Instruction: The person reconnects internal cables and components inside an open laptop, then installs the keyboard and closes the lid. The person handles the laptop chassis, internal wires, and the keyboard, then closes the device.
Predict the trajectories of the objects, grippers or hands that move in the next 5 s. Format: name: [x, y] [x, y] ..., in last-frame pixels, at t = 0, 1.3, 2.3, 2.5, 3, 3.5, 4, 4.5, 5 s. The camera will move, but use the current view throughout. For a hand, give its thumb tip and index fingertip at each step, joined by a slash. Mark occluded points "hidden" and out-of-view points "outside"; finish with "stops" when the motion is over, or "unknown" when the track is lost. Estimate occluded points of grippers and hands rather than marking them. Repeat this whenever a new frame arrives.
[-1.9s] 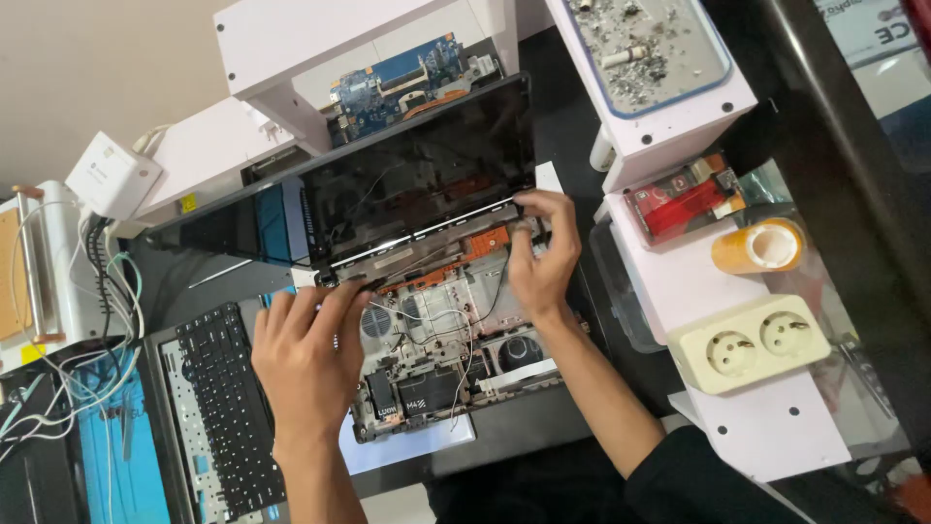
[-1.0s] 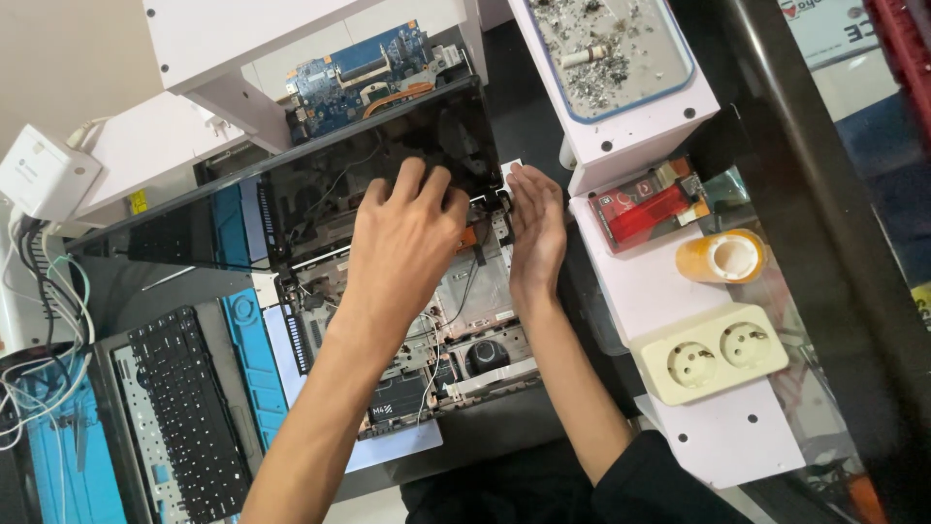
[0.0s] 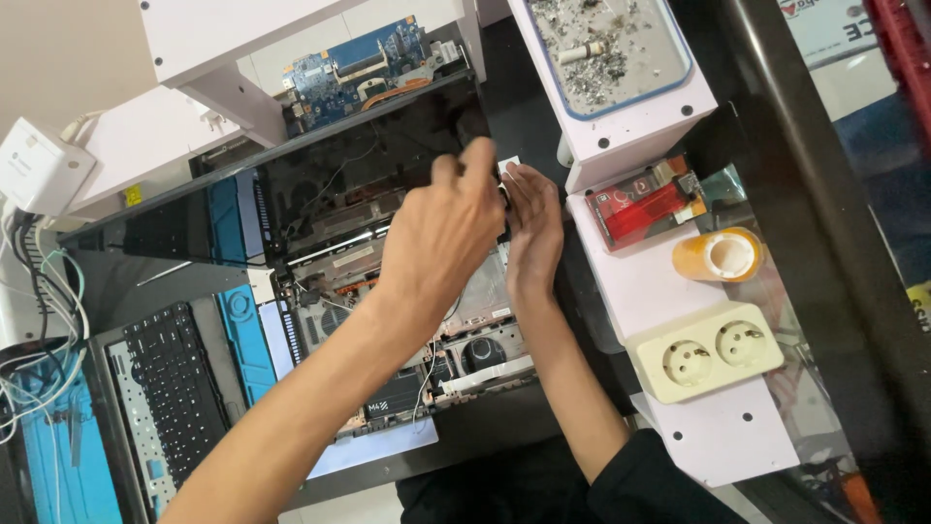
black-handled screwdriver: hidden hidden hidden [411, 301] [264, 388] [273, 391] stops
thin black cable: [454, 309] [454, 309] [454, 309] [454, 309] [454, 309] [426, 312] [454, 313] [486, 247] [483, 240]
left hand: [473, 196]/[460, 190] [489, 205]/[476, 193] [430, 242]/[424, 236] [368, 330]/[355, 332] [243, 433]/[244, 433] [261, 426]/[252, 427] [388, 353]/[383, 339] [465, 277]/[456, 267] [462, 271]/[459, 256]
right hand: [549, 187]/[523, 168] [539, 193]/[519, 178] [548, 197]/[515, 179] [537, 206]/[521, 188] [500, 224]/[490, 221] [399, 312]/[397, 304] [435, 253]/[433, 246] [489, 233]/[483, 223] [491, 232]/[480, 221]

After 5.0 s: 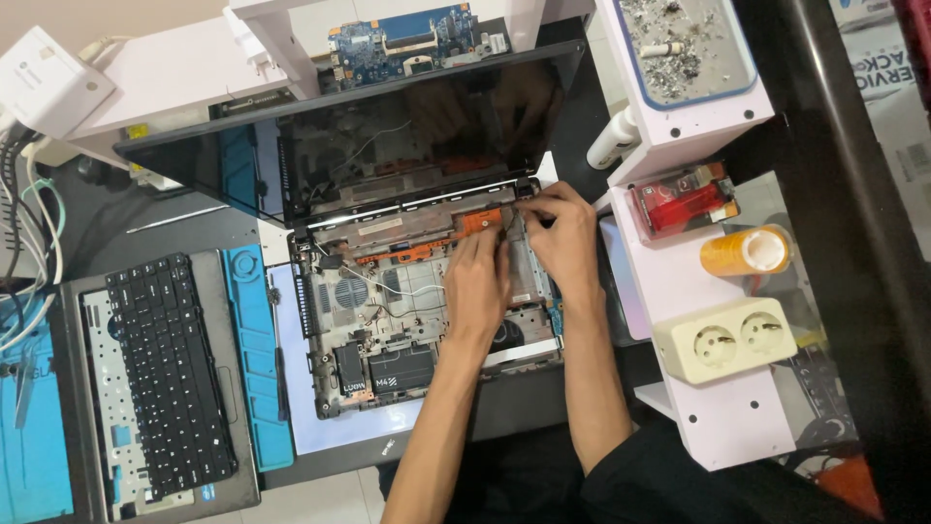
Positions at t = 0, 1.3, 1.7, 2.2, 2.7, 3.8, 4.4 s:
thin black cable: [509, 223] [524, 205] [519, 203] [518, 203] [519, 204] [521, 201] [515, 206]
left hand: [500, 245]/[498, 230] [521, 212]/[518, 203] [511, 211]/[504, 208] [523, 223]/[517, 225] [518, 215]/[514, 210] [519, 206]/[514, 203] [503, 218]/[500, 210]
right hand: [528, 211]/[519, 200] [535, 209]/[528, 187] stops

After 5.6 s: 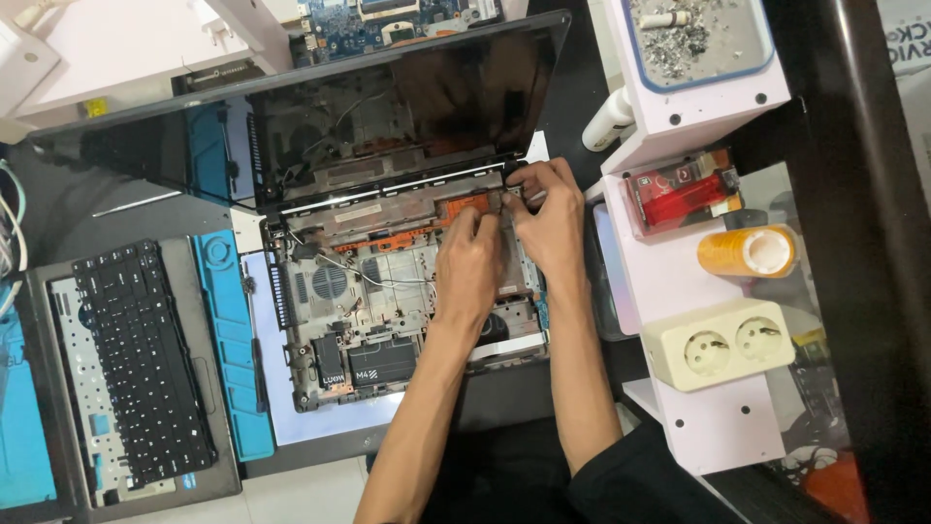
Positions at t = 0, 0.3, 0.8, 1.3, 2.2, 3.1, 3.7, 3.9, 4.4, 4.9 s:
left hand: [488, 245]/[491, 228] [495, 255]/[499, 233] [499, 246]/[497, 238] [501, 242]/[503, 223] [499, 231]/[495, 227] [503, 228]/[495, 231] [503, 222]/[497, 230] [504, 223]/[498, 228] [501, 236]/[499, 227] [501, 236]/[501, 228]

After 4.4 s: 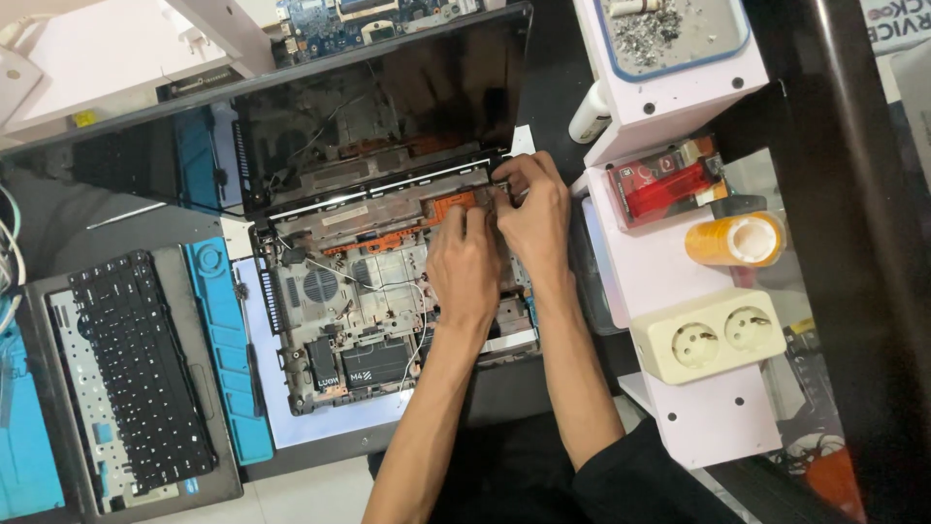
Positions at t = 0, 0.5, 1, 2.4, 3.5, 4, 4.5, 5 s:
thin black cable: [489, 201] [493, 195] [493, 193] [478, 219] [458, 233] [439, 236] [414, 242] [403, 250]
left hand: [484, 235]/[481, 226] [484, 235]/[483, 227] [484, 225]/[483, 217] [461, 244]/[456, 237] [448, 255]/[444, 252] [420, 256]/[416, 248] [389, 260]/[387, 259] [388, 266]/[382, 264]
right hand: [497, 192]/[501, 176] [494, 193]/[504, 179] [495, 194]/[507, 179] [501, 194]/[499, 184] [491, 243]/[484, 231] [489, 247]/[465, 229] [476, 263]/[444, 236] [461, 274]/[425, 244]

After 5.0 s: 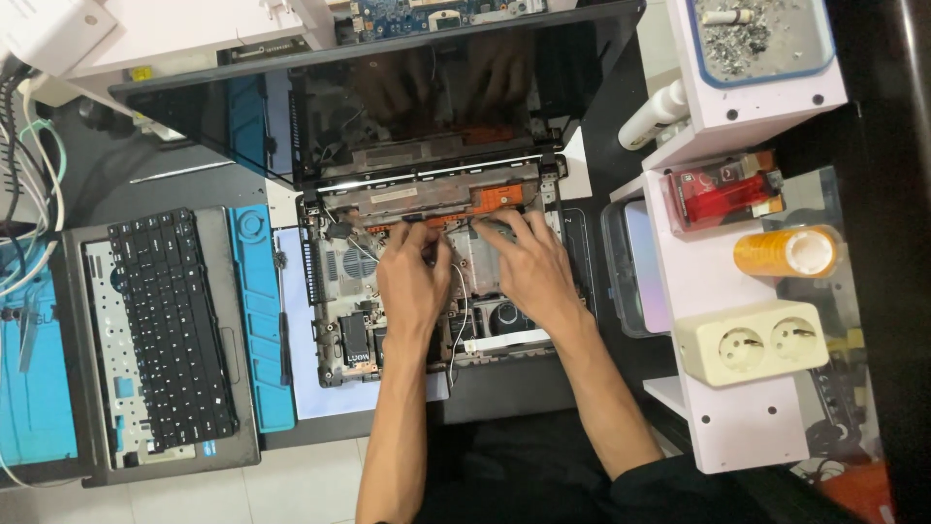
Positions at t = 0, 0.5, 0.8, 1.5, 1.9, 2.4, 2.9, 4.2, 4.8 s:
thin black cable: [455, 226] [453, 230] [453, 233] [456, 233] [455, 236] [462, 244] [463, 260] [460, 280] [461, 270]
left hand: [439, 239]/[433, 237] [440, 249]/[433, 246] [439, 247]/[433, 248] [438, 251]/[437, 250] [435, 260]/[446, 246] [451, 271]/[458, 254] [442, 280]/[451, 263] [453, 350]/[464, 328] [453, 307]/[441, 299]
right hand: [508, 255]/[477, 222] [487, 252]/[481, 223] [470, 236]/[478, 226] [476, 223]/[482, 216] [477, 240]/[465, 230] [479, 243]/[464, 230] [467, 242]/[459, 231] [459, 250]/[459, 234] [460, 261]/[461, 236]

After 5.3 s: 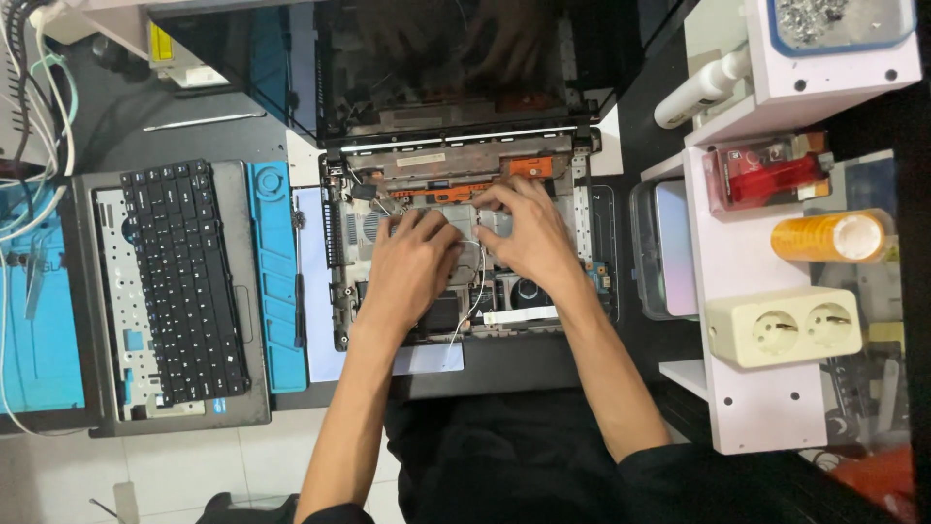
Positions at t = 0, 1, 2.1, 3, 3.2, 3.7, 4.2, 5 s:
thin white cable: [474, 243] [471, 243] [397, 272] [387, 270] stops
left hand: [454, 245]/[453, 236] [434, 246]/[439, 226] [388, 268]/[380, 262] [473, 320]/[474, 291] [464, 301]/[475, 288] [468, 286]/[479, 271] [479, 258]/[486, 245] [475, 305]/[484, 285]

